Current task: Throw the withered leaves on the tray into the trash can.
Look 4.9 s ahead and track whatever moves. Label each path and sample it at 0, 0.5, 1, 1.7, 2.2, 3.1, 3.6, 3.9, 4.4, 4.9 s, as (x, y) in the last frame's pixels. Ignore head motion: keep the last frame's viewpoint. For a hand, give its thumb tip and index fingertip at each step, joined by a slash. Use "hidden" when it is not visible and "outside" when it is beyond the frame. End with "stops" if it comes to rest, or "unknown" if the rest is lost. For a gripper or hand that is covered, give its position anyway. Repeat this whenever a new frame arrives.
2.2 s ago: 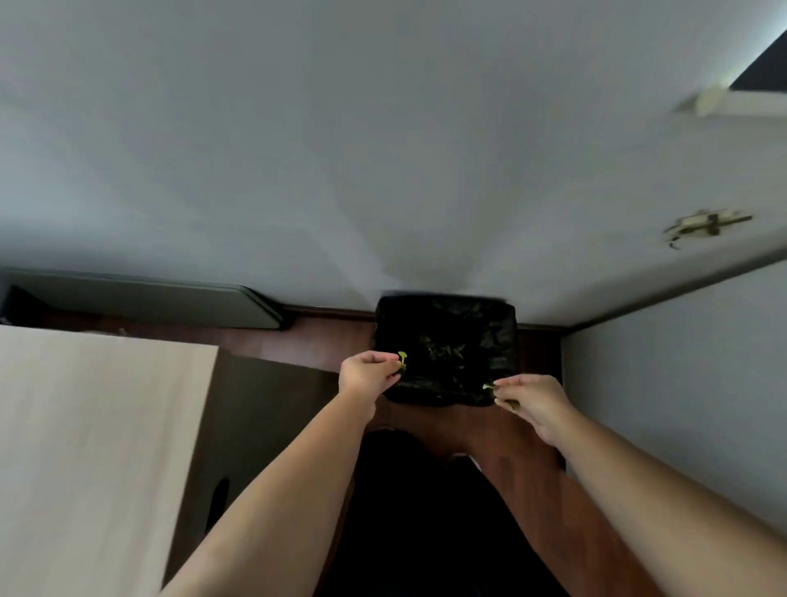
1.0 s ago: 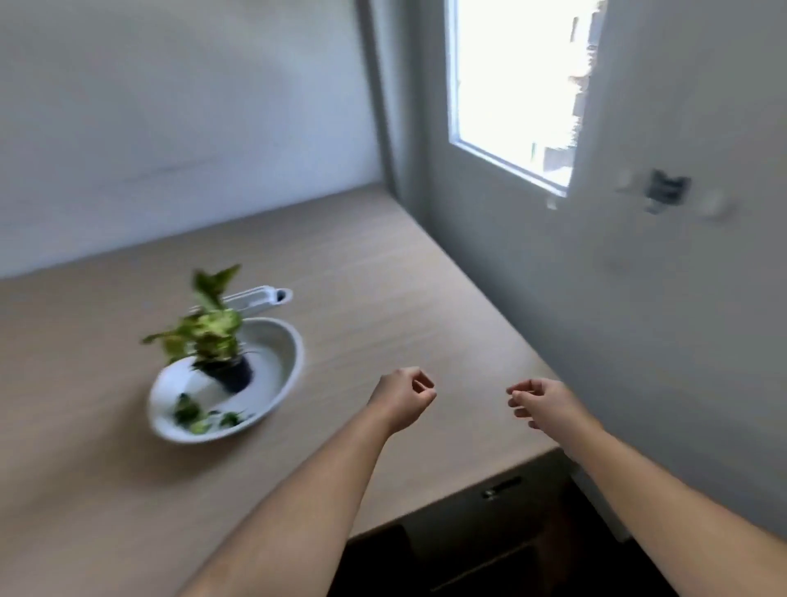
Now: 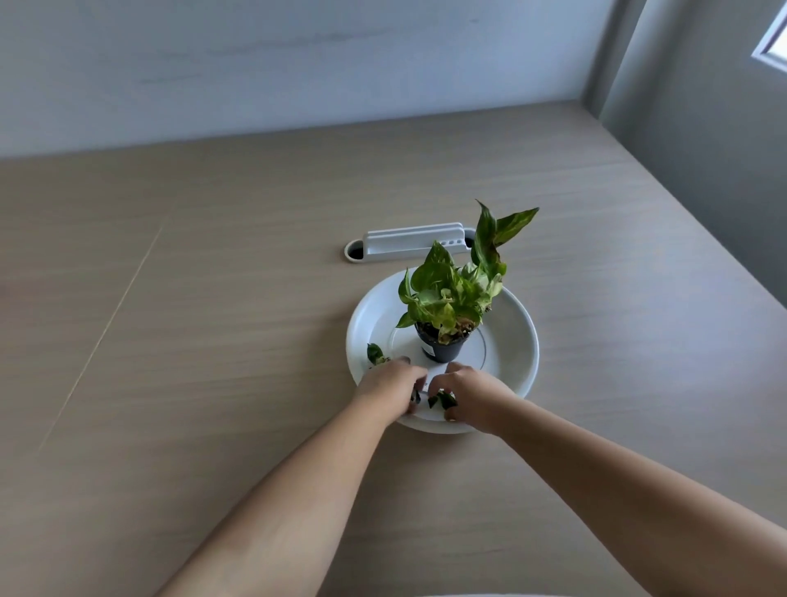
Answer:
small withered leaf pieces: (416, 395) (414, 398) (419, 394) (394, 364) (542, 409) outside outside hidden hidden hidden
dark withered leaf pieces: (443, 399) (450, 404) (466, 395) (478, 372) (600, 394) outside hidden hidden hidden hidden
left hand: (405, 395)/(416, 387) (399, 389)/(411, 395) (413, 401)/(429, 389) (393, 365)/(393, 358) (537, 408)/(542, 400) outside outside outside outside (410, 440)/(404, 403)
right hand: (449, 412)/(429, 393) (461, 396)/(446, 401) (479, 390)/(463, 392) (484, 372)/(480, 367) (629, 410)/(632, 406) outside outside outside outside (531, 433)/(512, 417)

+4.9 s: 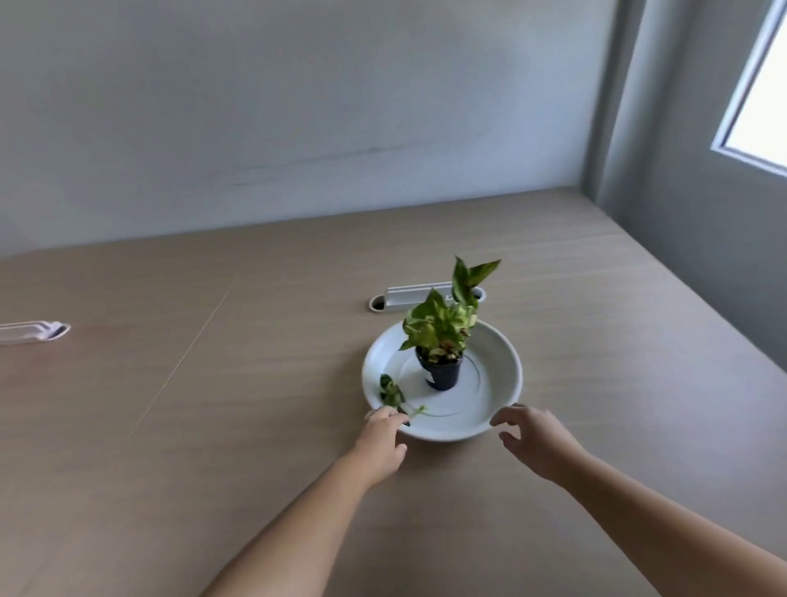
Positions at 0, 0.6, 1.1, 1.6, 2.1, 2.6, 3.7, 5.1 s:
pale green withered leaves: (391, 391) (404, 412) (429, 433) (429, 436) (428, 433) (396, 411) (406, 410) outside
dark green leaf scraps: (406, 416) (432, 433) (457, 431) (451, 434) (462, 416) (431, 432) (461, 413) outside
left hand: (405, 441)/(404, 414) (419, 444)/(423, 428) (427, 451)/(418, 440) (411, 427)/(423, 418) (412, 423)/(417, 421) (384, 413)/(382, 404) (393, 410)/(389, 401) outside
right hand: (504, 437)/(490, 426) (502, 426)/(485, 409) (513, 412)/(486, 410) (450, 429)/(444, 406) (470, 411)/(457, 417) (430, 428)/(418, 426) (465, 407)/(457, 409) outside

